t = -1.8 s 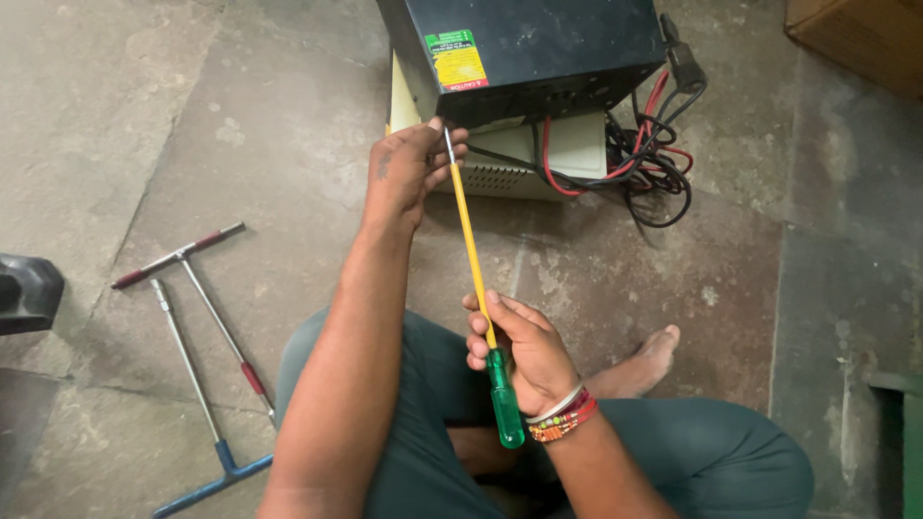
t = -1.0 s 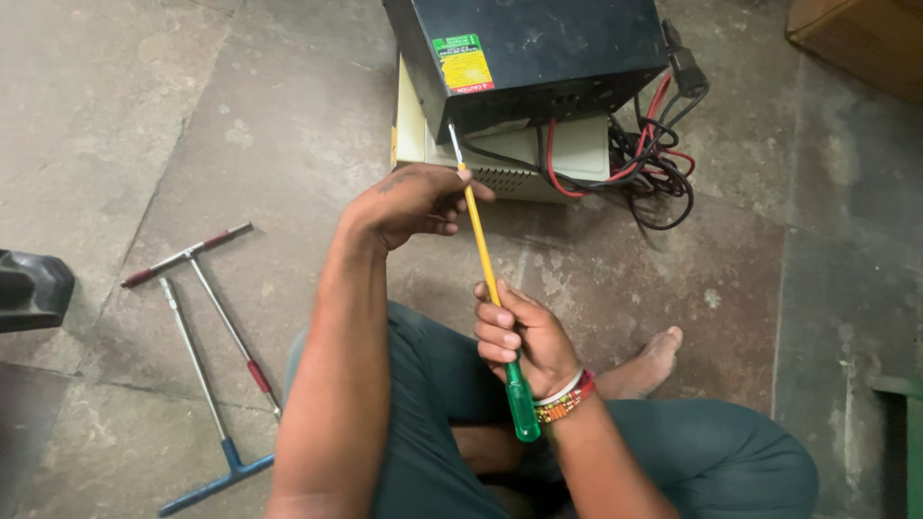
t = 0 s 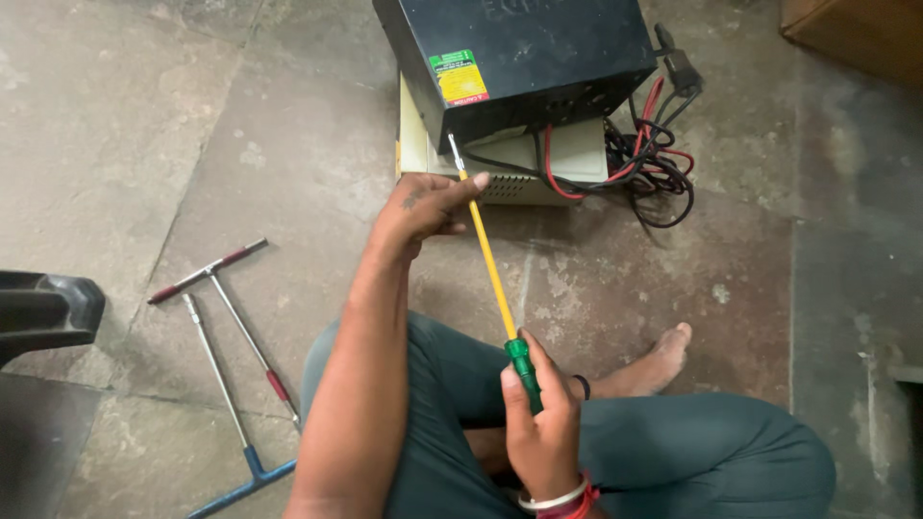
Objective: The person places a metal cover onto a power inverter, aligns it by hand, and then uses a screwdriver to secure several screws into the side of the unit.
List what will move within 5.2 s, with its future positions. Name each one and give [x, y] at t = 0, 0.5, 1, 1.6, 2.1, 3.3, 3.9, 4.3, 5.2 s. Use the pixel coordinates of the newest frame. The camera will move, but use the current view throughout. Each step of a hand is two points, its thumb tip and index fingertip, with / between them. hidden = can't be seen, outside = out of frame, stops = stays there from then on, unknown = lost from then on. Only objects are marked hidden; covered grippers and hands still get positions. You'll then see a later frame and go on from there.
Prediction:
yellow screwdriver with green handle: [495, 277] [496, 281] [507, 274] [509, 275] [509, 275] [507, 266] [720, 228] [674, 230] [679, 219]
left hand: [482, 183]/[476, 208] [477, 182]/[481, 209] [481, 182]/[489, 201] [487, 186]/[484, 209] [493, 180]/[481, 205] [461, 130]/[456, 159] [582, 173]/[586, 181] [604, 119]/[617, 112] [620, 112]/[620, 97]
right hand: [513, 372]/[517, 330] [544, 361]/[521, 332] [548, 355]/[507, 334] [545, 372]/[540, 335] [538, 369]/[506, 346] [564, 346]/[536, 343] [756, 302]/[735, 277] [733, 290]/[728, 264] [724, 291]/[711, 267]

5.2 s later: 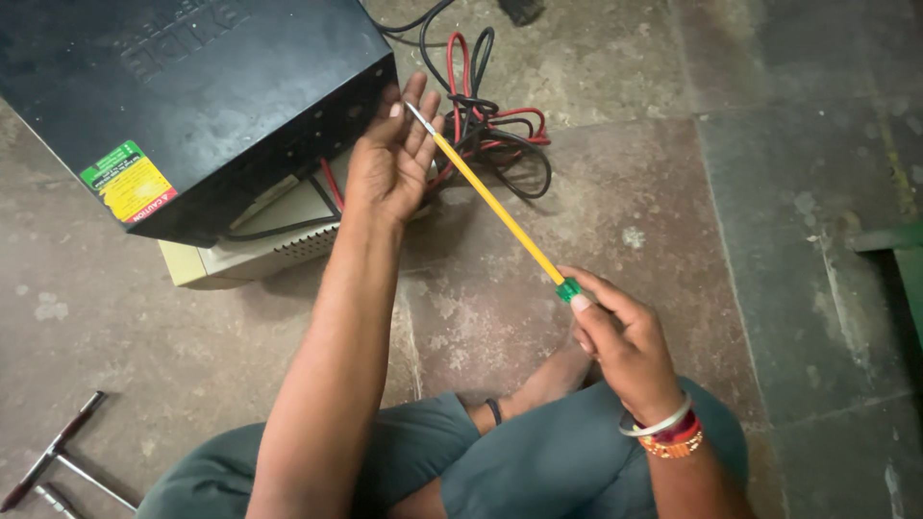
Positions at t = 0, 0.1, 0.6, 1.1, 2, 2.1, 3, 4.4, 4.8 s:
yellow screwdriver with green handle: [511, 222] [513, 226] [527, 230] [516, 220] [493, 209] [491, 209] [503, 219] [494, 246] [499, 237]
left hand: [398, 111]/[396, 87] [397, 113]/[397, 98] [399, 107]/[409, 96] [397, 101]/[406, 93] [394, 93]/[406, 88] [394, 94]/[405, 88] [493, 203]/[502, 208] [504, 242]/[520, 235] [503, 234]/[518, 228]
right hand: [578, 305]/[563, 272] [576, 306]/[564, 272] [594, 308]/[589, 271] [582, 299]/[588, 261] [547, 296]/[550, 267] [541, 297]/[547, 273] [551, 299]/[546, 291] [563, 312]/[546, 306] [552, 316]/[548, 293]

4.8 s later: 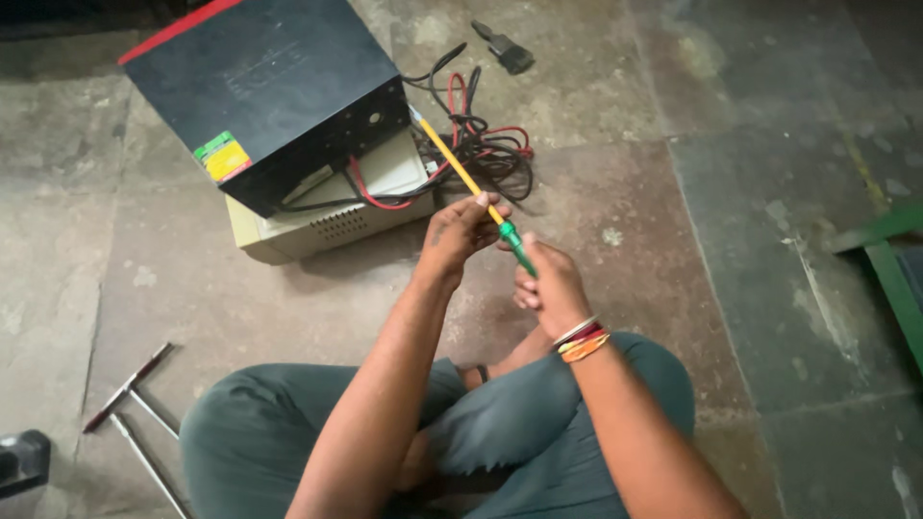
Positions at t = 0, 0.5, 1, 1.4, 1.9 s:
yellow screwdriver with green handle: [479, 196] [483, 188] [487, 181] [486, 179] [477, 176]
left hand: [484, 197]/[499, 198] [393, 120]/[394, 54] [382, 93]/[401, 52] [385, 95]/[407, 56] [390, 100]/[409, 55]
right hand: [517, 249]/[516, 236] [515, 248]/[523, 219] [525, 231]/[529, 226] [526, 233]/[529, 230] [504, 231]/[504, 201]

